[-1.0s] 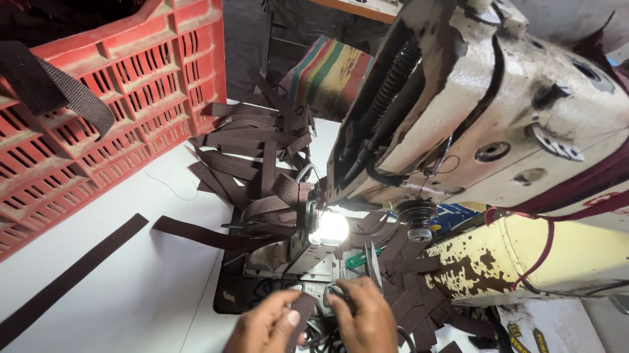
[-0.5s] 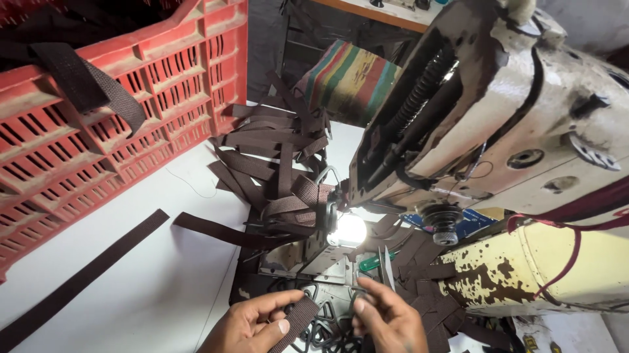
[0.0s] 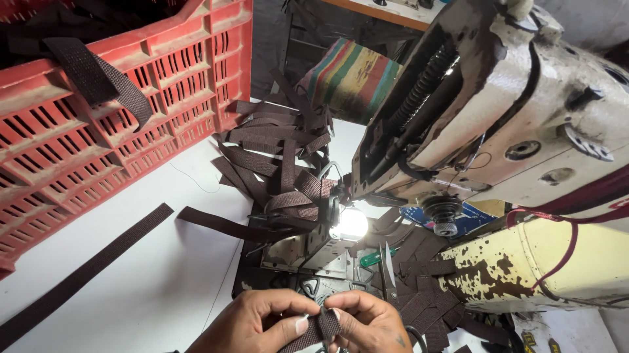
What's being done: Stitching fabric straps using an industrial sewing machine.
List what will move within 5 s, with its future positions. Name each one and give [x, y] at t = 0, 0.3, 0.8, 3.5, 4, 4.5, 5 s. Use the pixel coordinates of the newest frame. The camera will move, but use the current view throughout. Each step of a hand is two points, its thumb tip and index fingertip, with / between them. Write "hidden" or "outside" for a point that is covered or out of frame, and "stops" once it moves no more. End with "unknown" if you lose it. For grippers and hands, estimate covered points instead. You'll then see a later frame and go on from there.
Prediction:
short brown webbing strap: [314, 330] [333, 324] [295, 294] [323, 247] [325, 251] stops
long brown webbing strap: [90, 269] [90, 269] [90, 269] [331, 286] [357, 254] [345, 250] [355, 247]
dark metal triangular ring: [323, 316] hidden hidden hidden [324, 282] stops
left hand: [299, 328]/[314, 316] [321, 320]/[311, 323] [297, 293]/[294, 266] [302, 285]/[290, 251] [321, 261]/[320, 265] [319, 257]/[314, 269] [321, 256]/[315, 269]
right hand: [337, 316]/[328, 306] [354, 309]/[331, 301] [348, 309]/[356, 313] [331, 293]/[314, 295] [371, 265]/[373, 258] [352, 255]/[348, 253] [348, 249]/[342, 247]

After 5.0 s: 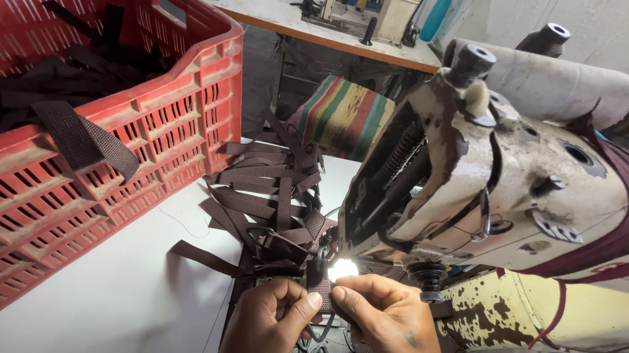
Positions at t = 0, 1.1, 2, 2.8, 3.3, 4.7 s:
short brown webbing strap: [321, 296] [317, 291] [312, 272] [314, 272] [319, 277] [313, 303]
long brown webbing strap: [344, 312] [345, 298] [345, 298] [345, 298] [186, 299] [261, 286]
dark metal triangular ring: [318, 330] hidden [317, 289] [318, 289] [342, 278] [302, 252]
left hand: [314, 304]/[308, 318] [309, 283]/[315, 272] [311, 261]/[317, 251] [314, 257]/[319, 246] [306, 293]/[312, 263] [312, 341]/[303, 292]

